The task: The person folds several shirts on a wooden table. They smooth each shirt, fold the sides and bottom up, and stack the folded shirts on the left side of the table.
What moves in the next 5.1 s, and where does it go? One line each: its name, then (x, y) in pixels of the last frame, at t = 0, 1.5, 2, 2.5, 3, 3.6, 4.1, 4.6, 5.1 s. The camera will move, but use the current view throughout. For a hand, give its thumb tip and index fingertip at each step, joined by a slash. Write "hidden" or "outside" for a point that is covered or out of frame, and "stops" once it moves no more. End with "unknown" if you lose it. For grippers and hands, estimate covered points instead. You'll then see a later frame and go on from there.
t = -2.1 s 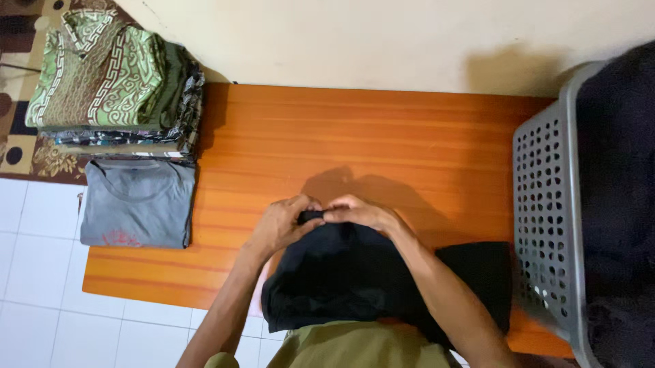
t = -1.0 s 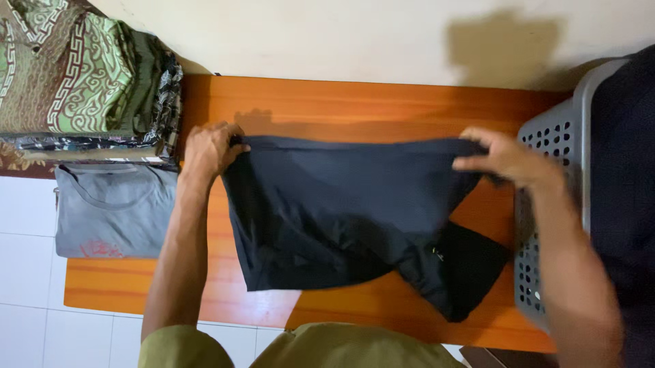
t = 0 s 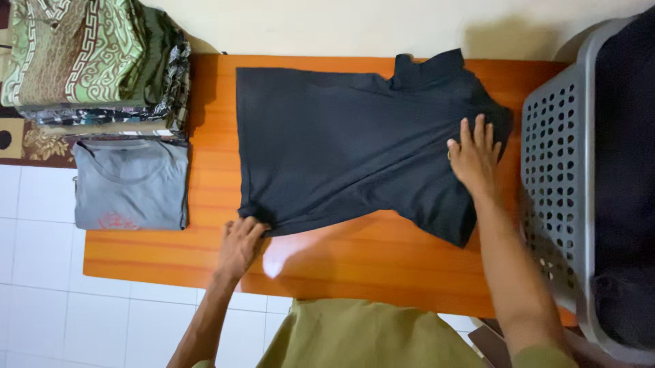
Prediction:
black Nirvana T-shirt with green print: (358, 148) (364, 180) (355, 183) (358, 186) (340, 168) (339, 172) (343, 164) (344, 153) (345, 162)
left hand: (266, 238)/(266, 228) (245, 263)/(240, 250) (229, 275)/(220, 268) (278, 201)/(256, 178) (239, 178)/(216, 159) (233, 269)/(230, 262) (196, 213)/(196, 210) (212, 201)/(212, 198) (210, 216)/(203, 217)
right hand: (449, 141)/(465, 120) (471, 268)/(486, 250) (461, 292)/(473, 293) (405, 216)/(425, 195) (431, 213)/(455, 194) (412, 304)/(418, 299) (469, 236)/(465, 232) (461, 204)/(466, 199) (457, 213)/(470, 215)

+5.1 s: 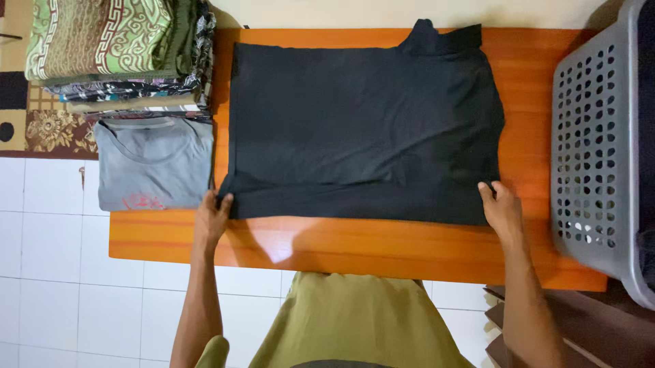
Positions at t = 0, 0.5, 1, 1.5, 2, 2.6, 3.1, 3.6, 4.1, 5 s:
black Nirvana T-shirt with green print: (366, 135) (366, 137) (356, 139) (357, 134) (361, 134) (362, 135) (374, 184) (377, 187) (376, 175) (375, 191)
left hand: (231, 192)/(223, 195) (235, 182)/(224, 178) (405, 171)/(397, 157) (400, 159)/(399, 146) (403, 210)/(405, 199) (289, 186)/(268, 164) (302, 196)/(287, 178) (425, 93)/(429, 75) (382, 63)/(376, 49) (262, 168)/(259, 152)
right hand: (479, 183)/(491, 186) (482, 173)/(489, 173) (464, 167)/(471, 167) (461, 155)/(473, 146) (496, 190)/(487, 182) (430, 181)/(446, 158) (461, 196)/(472, 180) (477, 79)/(479, 76) (459, 56)/(474, 36) (482, 163)/(488, 157)

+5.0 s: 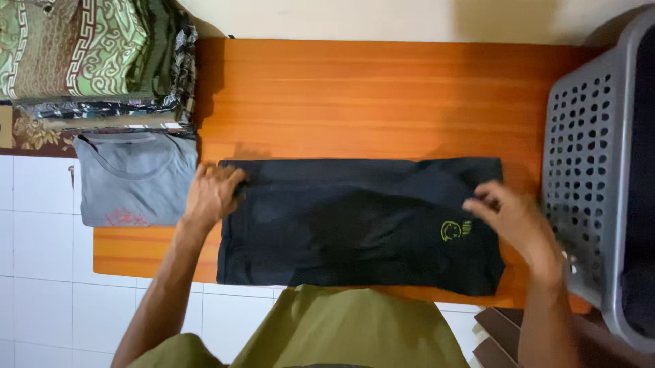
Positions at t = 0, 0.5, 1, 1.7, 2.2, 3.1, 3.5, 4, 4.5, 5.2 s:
black Nirvana T-shirt with green print: (360, 223) (351, 230) (355, 227) (345, 216) (348, 218) (350, 217) (357, 209) (361, 219) (345, 220) (369, 222)
left hand: (246, 194)/(244, 178) (246, 215)/(245, 200) (267, 187)/(246, 163) (408, 202)/(409, 187) (400, 207)/(398, 199) (415, 198)/(413, 173) (299, 180)/(280, 157) (231, 253)/(210, 244) (222, 249)/(216, 246) (354, 285)/(367, 269)
right hand: (469, 200)/(476, 193) (468, 182)/(489, 173) (434, 180)/(453, 156) (434, 246)/(456, 211) (468, 209)/(471, 204) (421, 192)/(433, 168) (434, 188)/(450, 163) (306, 171)/(308, 152) (230, 161)/(226, 152) (385, 160)/(379, 145)

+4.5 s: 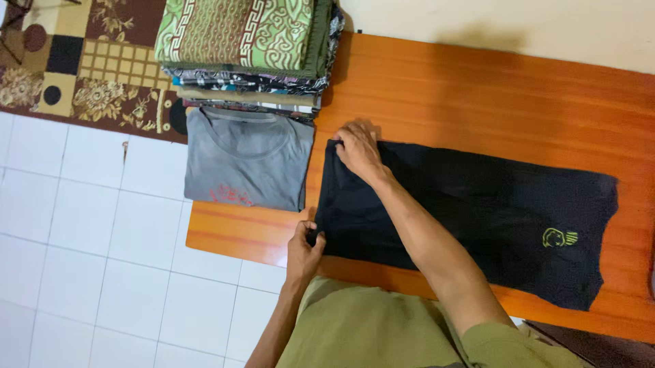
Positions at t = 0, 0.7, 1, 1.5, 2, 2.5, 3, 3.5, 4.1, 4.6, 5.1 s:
black Nirvana T-shirt with green print: (466, 217) (503, 221) (500, 219) (497, 206) (473, 188) (469, 187) (473, 191) (470, 185) (464, 187) (493, 186) (483, 184)
left hand: (324, 234)/(317, 229) (489, 282)/(503, 267) (483, 197)/(487, 184) (420, 165)/(412, 159) (407, 218)/(391, 215) (409, 191)/(402, 189) (407, 183)/(400, 170) (434, 269)/(426, 226) (388, 260)/(391, 251) (425, 151)/(419, 146) (460, 168)/(451, 143)
right hand: (341, 146)/(338, 137) (519, 161)/(518, 145) (564, 236)/(567, 227) (518, 215)/(536, 193) (500, 153)/(508, 127) (524, 216)/(530, 214) (533, 206)/(537, 201) (462, 259)/(475, 231) (506, 287)/(508, 280) (579, 181)/(573, 177) (508, 168)/(520, 151)

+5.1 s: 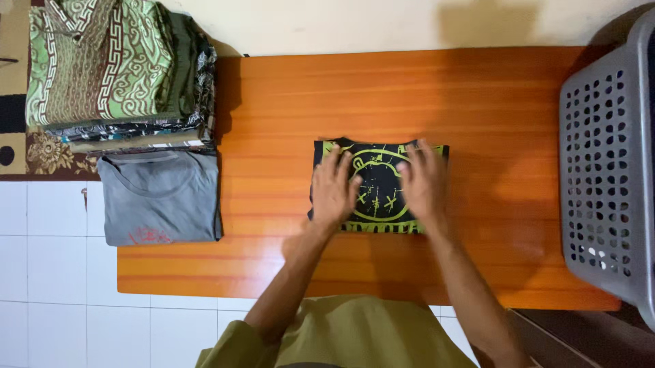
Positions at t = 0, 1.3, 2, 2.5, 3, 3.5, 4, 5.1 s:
black Nirvana T-shirt with green print: (380, 187) (352, 188) (366, 199) (361, 201) (359, 203) (362, 204) (234, 224) (145, 204)
left hand: (352, 176)/(340, 153) (406, 186)/(397, 170) (332, 220)/(312, 212) (307, 220)/(294, 213) (302, 214)/(287, 201) (315, 205)/(302, 196) (186, 219)/(166, 202) (109, 205)/(88, 201)
right hand: (401, 167)/(411, 147) (345, 213)/(337, 202) (424, 217)/(438, 206) (419, 217)/(426, 212) (426, 214)/(430, 212) (407, 199)/(426, 193) (306, 213)/(319, 190) (207, 196)/(210, 176)

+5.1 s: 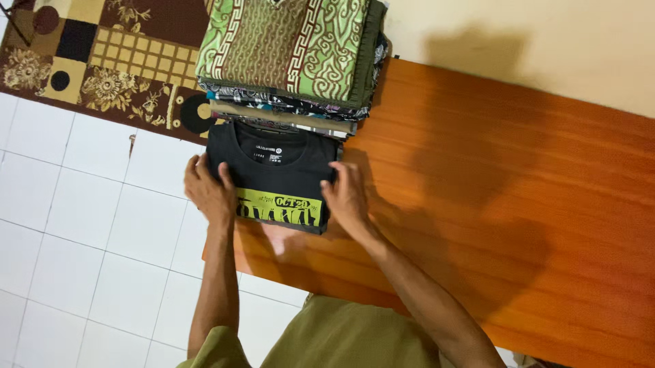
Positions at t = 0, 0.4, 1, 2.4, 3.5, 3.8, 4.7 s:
plain dark T-shirt: hidden hidden hidden outside (620, 269) (538, 241) (495, 246)
left hand: (227, 166)/(207, 156) (288, 176)/(263, 155) (394, 202)/(372, 174) outside (515, 212)/(539, 208) (577, 227)/(554, 208) (439, 222)/(433, 211)
right hand: (322, 185)/(332, 166) (296, 219)/(300, 185) (398, 218)/(410, 190) outside (644, 290)/(653, 269) (524, 258)/(506, 244) (553, 230)/(566, 213)

